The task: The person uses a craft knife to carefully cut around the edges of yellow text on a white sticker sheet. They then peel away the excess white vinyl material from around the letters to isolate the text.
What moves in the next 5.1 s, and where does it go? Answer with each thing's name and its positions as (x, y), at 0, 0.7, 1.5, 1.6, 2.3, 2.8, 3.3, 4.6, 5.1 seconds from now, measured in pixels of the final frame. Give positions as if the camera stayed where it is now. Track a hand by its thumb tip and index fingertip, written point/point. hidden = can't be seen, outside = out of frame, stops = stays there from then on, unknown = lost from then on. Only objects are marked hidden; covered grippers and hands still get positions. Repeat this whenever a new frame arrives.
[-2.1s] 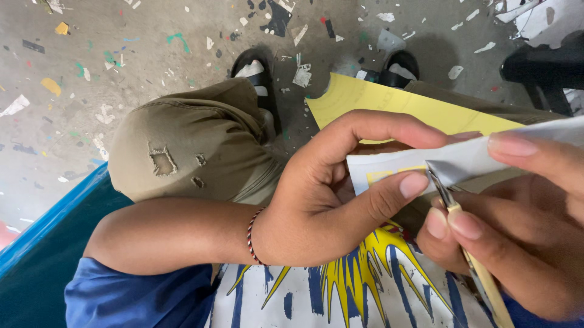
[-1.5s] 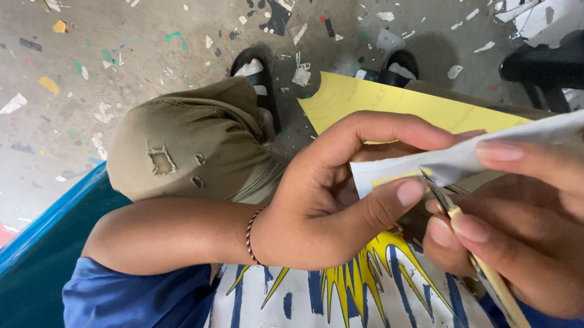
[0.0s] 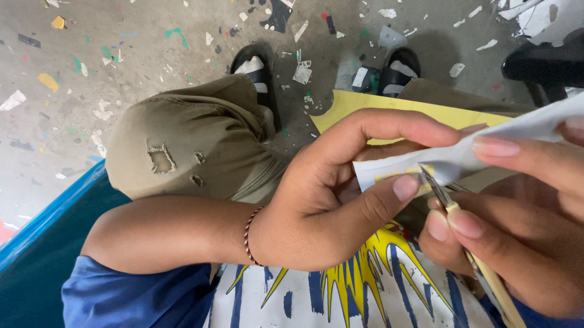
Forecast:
white sticker sheet with yellow text and backing: (456, 157) (451, 173) (461, 171) (466, 172) (438, 174) (428, 175) (456, 166) (362, 129) (356, 131)
craft knife with pale yellow handle: (474, 253) (529, 258) (521, 246) (526, 246) (518, 210) (521, 204) hidden (508, 161) (501, 166)
left hand: (407, 180)/(428, 146) (403, 173)/(426, 136) (406, 173)/(442, 147) (406, 172)/(441, 147) (410, 189)/(440, 141) (410, 188)/(438, 138) (411, 171)/(427, 120) (401, 177)/(452, 142) (404, 185)/(454, 148)
right hand: (431, 217)/(447, 224) (512, 227)/(512, 174) (501, 213)/(521, 144) (498, 210)/(518, 139) (488, 206)/(495, 175) (496, 225)/(484, 203) (543, 187)/(553, 171) (468, 142)/(515, 81) (456, 149)/(503, 75)

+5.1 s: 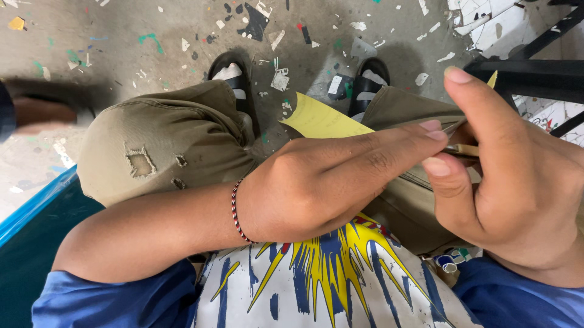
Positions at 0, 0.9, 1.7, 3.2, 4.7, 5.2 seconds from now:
white sticker sheet with yellow text and backing: (339, 125) (328, 120) (328, 121) (430, 118) (459, 105) (461, 103)
craft knife with pale yellow handle: (467, 151) (477, 150) (474, 150) (496, 157) (497, 165) (492, 159)
left hand: (386, 172)/(429, 133) (387, 167)/(419, 136) (382, 166)/(420, 135) (379, 135)/(417, 81) (382, 135)/(405, 113) (384, 135)/(399, 111)
right hand: (428, 139)/(463, 72) (444, 146)/(469, 85) (422, 146)/(477, 76) (450, 158)/(489, 121) (448, 164)/(455, 130) (442, 164)/(447, 126)

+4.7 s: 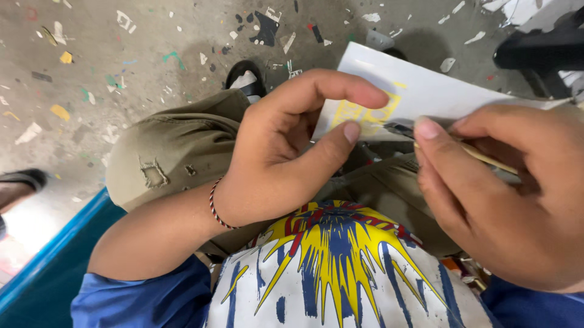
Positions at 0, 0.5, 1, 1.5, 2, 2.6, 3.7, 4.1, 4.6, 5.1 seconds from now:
white sticker sheet with yellow text and backing: (424, 96) (428, 93) (421, 94) (421, 91) (421, 93) (392, 111) hidden hidden hidden hidden
craft knife with pale yellow handle: (474, 155) (468, 149) (462, 148) (460, 146) (462, 149) (518, 131) hidden hidden hidden hidden
left hand: (350, 133)/(368, 109) (355, 132)/(365, 107) (355, 134)/(365, 110) (360, 137)/(364, 111) (361, 131)/(368, 114) (323, 129)/(325, 104) unknown
right hand: (429, 157)/(423, 122) (421, 158)/(412, 118) (417, 157)/(409, 121) (416, 155)/(407, 121) (422, 154)/(411, 122) (461, 114)/(499, 79) unknown

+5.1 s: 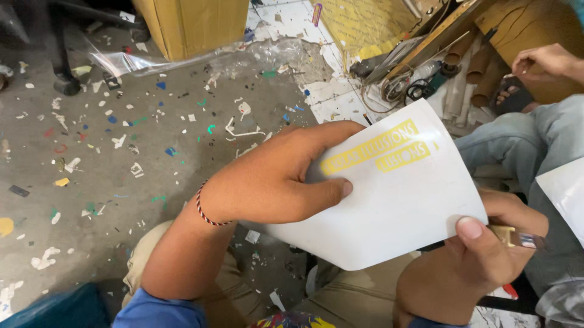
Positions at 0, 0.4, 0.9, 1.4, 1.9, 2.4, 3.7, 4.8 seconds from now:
white sticker sheet with yellow text and backing: (388, 196) (370, 213) (364, 222) (358, 223) (356, 227) (354, 225) (351, 231) (348, 220)
craft knife with pale yellow handle: (506, 237) (485, 244) (467, 245) (462, 252) (458, 259) (456, 251) (464, 253) hidden
left hand: (344, 191)/(371, 147) (328, 198)/(364, 168) (321, 206)/(366, 176) (316, 208)/(360, 182) (318, 211)/(361, 183) (316, 211)/(360, 183) (332, 220)/(361, 190) (333, 208)/(356, 189)
right hand: (474, 222)/(472, 205) (455, 236)/(449, 218) (436, 236)/(433, 218) (430, 243)/(426, 227) (424, 250)/(421, 233) (423, 242)/(423, 226) (422, 238)/(429, 223) (565, 286)/(549, 269)

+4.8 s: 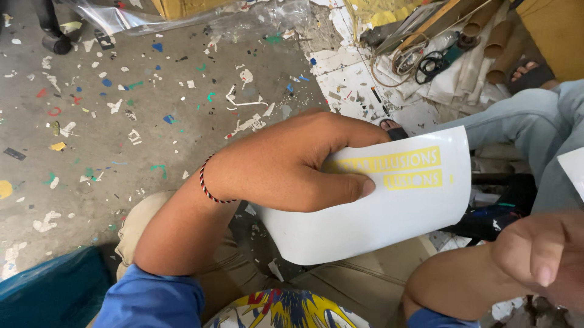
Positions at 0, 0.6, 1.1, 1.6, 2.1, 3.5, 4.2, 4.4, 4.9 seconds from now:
white sticker sheet with yellow text and backing: (374, 205) (395, 205) (392, 211) (389, 216) (386, 218) (372, 220) (377, 217) stops
craft knife with pale yellow handle: hidden (453, 267) (444, 265) (443, 267) (441, 265) (428, 261) (432, 267) (440, 269) (450, 267)
left hand: (358, 191)/(387, 169) (379, 201)/(400, 181) (383, 210)/(404, 194) (383, 211)/(405, 195) (379, 210)/(399, 194) (378, 204)/(392, 188) (373, 211)/(406, 192) stops
right hand: (583, 282)/(570, 264) (441, 279)/(464, 273) (432, 269)/(447, 262) (431, 270)/(450, 265) (428, 267)/(445, 260) (417, 265)/(432, 257) (425, 283)/(439, 271) (434, 284)/(445, 268) (441, 272)/(465, 248)

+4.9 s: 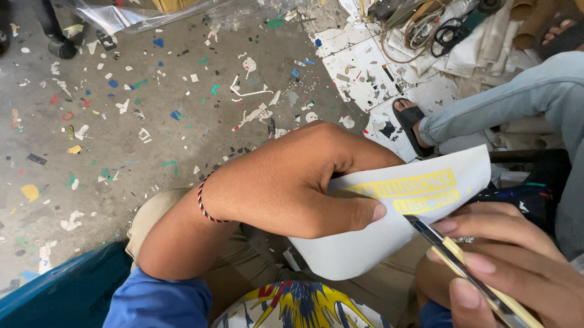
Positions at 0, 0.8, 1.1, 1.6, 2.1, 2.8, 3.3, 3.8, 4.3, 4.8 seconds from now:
white sticker sheet with yellow text and backing: (385, 221) (386, 225) (386, 222) (425, 181) (441, 165) (455, 160) (445, 162) (432, 163) (438, 167) (433, 165)
craft knife with pale yellow handle: (467, 272) (482, 274) (503, 290) (484, 255) (478, 248) (482, 234) (474, 240) (446, 248) (451, 250) (456, 253)
left hand: (374, 217)/(409, 193) (368, 228)/(429, 181) (376, 222)/(429, 177) (404, 197)/(439, 138) (407, 205)/(439, 136) (409, 204)/(439, 134) (410, 204)/(438, 131) (416, 190)/(436, 141) (400, 198)/(433, 134) (401, 197)/(437, 135)
right hand: (458, 276)/(483, 251) (478, 279)/(479, 237) (487, 292)/(510, 260) (427, 215)/(445, 202) (423, 200)/(443, 191) (422, 197)/(436, 196) (417, 196)/(431, 192) stops

